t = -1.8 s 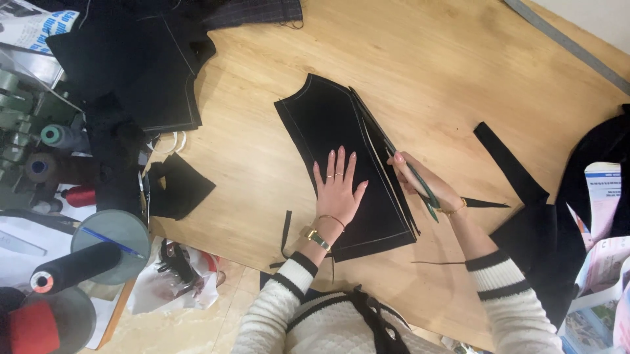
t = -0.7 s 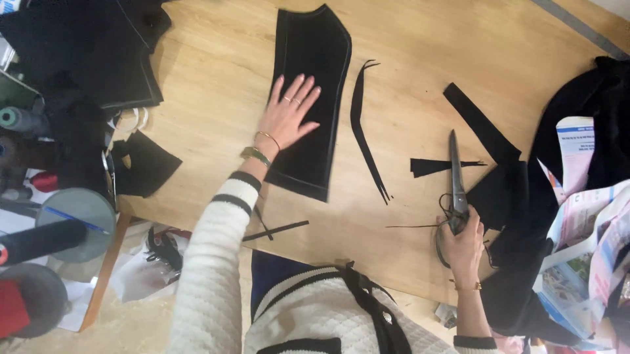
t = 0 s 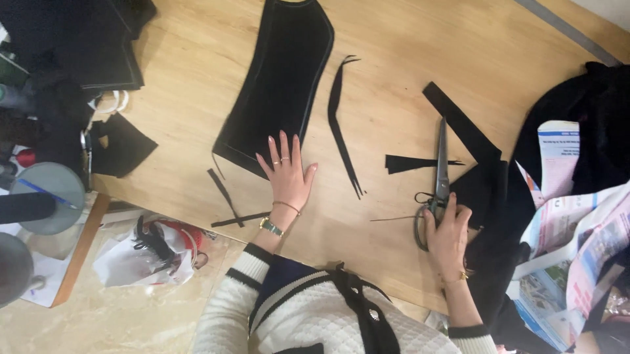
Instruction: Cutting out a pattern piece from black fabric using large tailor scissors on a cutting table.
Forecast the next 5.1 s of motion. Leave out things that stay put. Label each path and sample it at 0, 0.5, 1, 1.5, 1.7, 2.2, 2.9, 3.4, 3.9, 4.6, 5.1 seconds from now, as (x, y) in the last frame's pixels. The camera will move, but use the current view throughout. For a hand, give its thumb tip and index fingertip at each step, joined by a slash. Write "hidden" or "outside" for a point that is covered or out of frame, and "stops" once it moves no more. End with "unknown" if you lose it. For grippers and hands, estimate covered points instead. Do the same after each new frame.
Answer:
black fabric pattern piece: (279, 88) (274, 86) (247, 48) (251, 44) (251, 54) (321, 201) (350, 219) (348, 220) (348, 220) (299, 161) (295, 159)
large tailor scissors: (440, 187) (470, 162) stops
long curved black fabric offcut: (335, 123) (335, 123) (335, 123) (368, 124) (400, 137) stops
wedge-shaped black fabric scrap: (411, 163) (411, 163) (411, 163) (429, 161) (409, 162) (409, 162) (409, 162) (409, 162) (409, 162) (409, 162) hidden
newspaper pattern template: (561, 270) (561, 270) (561, 270) (561, 270) (561, 270) (573, 266) (568, 263) (600, 169) (322, 50) (305, 50) (317, 60)
bundle of large newspaper patterns: (594, 246) (594, 246) (594, 246) (594, 246) (594, 246) (591, 232) (590, 238) (596, 161) (362, 61) (321, 63) (321, 63)
left hand: (316, 165)/(296, 137) (294, 153)/(277, 129) (218, 107)/(224, 84) (259, 85)/(259, 54) (257, 102)/(261, 69) (290, 246)/(329, 223) (322, 251)/(348, 218) (329, 168)/(338, 147) (241, 48)/(259, 53) (242, 36)/(231, 36) (226, 41)/(219, 36)
right hand: (428, 209)/(453, 195) (452, 183)/(481, 172) (267, 208)/(272, 191) (360, 158)/(375, 140) (452, 201)/(474, 189) (557, 240)/(589, 244) (586, 225)/(620, 226) (579, 125)/(596, 98) (312, 127)/(323, 88) (289, 144)/(297, 120) (385, 97)/(398, 80)

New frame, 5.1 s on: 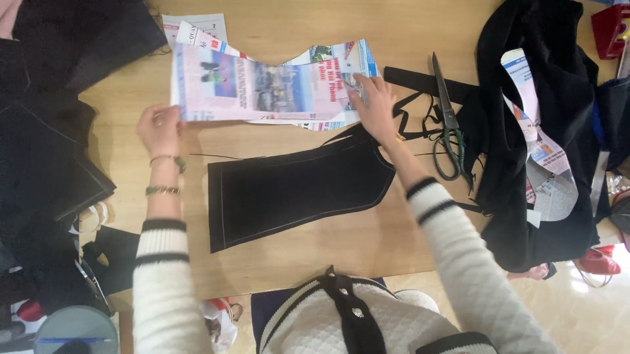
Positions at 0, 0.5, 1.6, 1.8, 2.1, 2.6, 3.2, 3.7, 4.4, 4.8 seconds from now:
long curved black fabric offcut: (359, 128) (381, 99) (385, 94) stops
newspaper pattern template: (268, 87) (233, 108) (296, 193) (295, 193) (294, 194) (291, 194) (291, 195) (295, 194) (304, 193) (301, 194)
left hand: (176, 110)/(167, 107) (170, 163)/(159, 157) (225, 230)/(212, 219) (223, 228)/(210, 219) (225, 230)/(211, 221) (300, 206)/(281, 182) stops
right hand: (349, 98)/(354, 78) (395, 82)/(400, 59) (371, 177)/(383, 160) (371, 174)/(385, 158) (372, 176)/(385, 159) (371, 174)/(382, 160) (375, 173)/(384, 161) (381, 174)/(392, 162) (353, 206)/(358, 189) (354, 204)/(358, 189)

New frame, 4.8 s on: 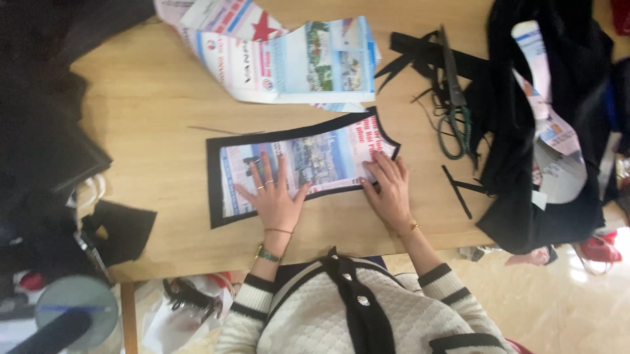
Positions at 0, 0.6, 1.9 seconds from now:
newspaper pattern template: (305, 164) (300, 166) (343, 171)
left hand: (308, 184)/(283, 156) (304, 184)/(276, 159) (327, 193)/(308, 168)
right hand: (359, 179)/(363, 163) (296, 172)/(299, 141) (364, 167)/(378, 138)

